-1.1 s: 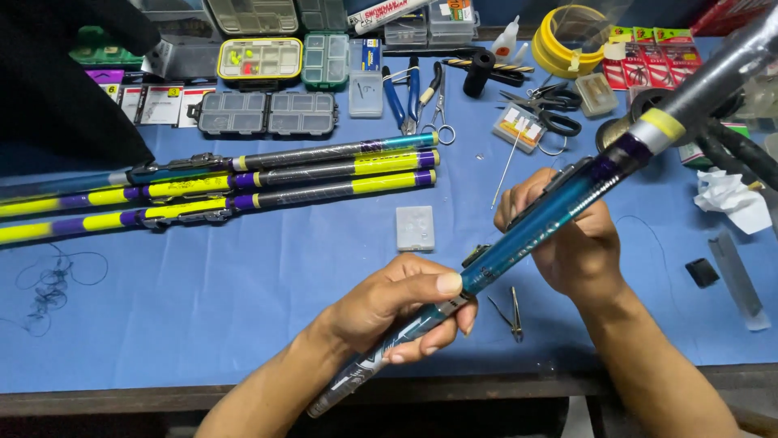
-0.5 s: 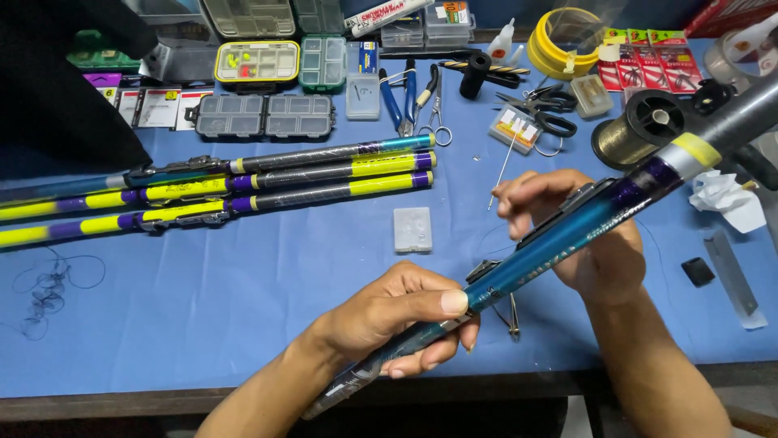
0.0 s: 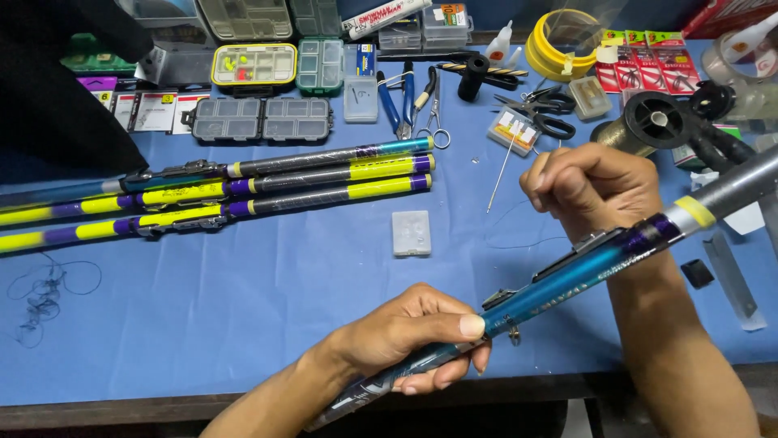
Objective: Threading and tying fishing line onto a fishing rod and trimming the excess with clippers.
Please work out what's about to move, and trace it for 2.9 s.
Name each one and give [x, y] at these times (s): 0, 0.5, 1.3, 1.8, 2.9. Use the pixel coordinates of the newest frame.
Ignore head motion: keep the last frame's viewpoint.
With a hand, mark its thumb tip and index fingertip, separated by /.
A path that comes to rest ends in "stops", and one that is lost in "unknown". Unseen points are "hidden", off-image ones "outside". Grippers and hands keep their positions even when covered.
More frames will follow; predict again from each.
teal telescopic fishing rod: [569, 281] [579, 242] [512, 182] [488, 171] [483, 163]
thin dark fishing line strand: [517, 245] [472, 234] [597, 234] [540, 231] [531, 236]
left hand: [479, 326]/[480, 369] [490, 303]/[465, 338] [449, 259]/[450, 292] [428, 249]/[441, 281] [431, 276]/[406, 263]
right hand: [562, 183]/[540, 191] [587, 225]/[511, 155] [496, 260]/[475, 261] [484, 276]/[475, 270] [486, 272]/[483, 272]

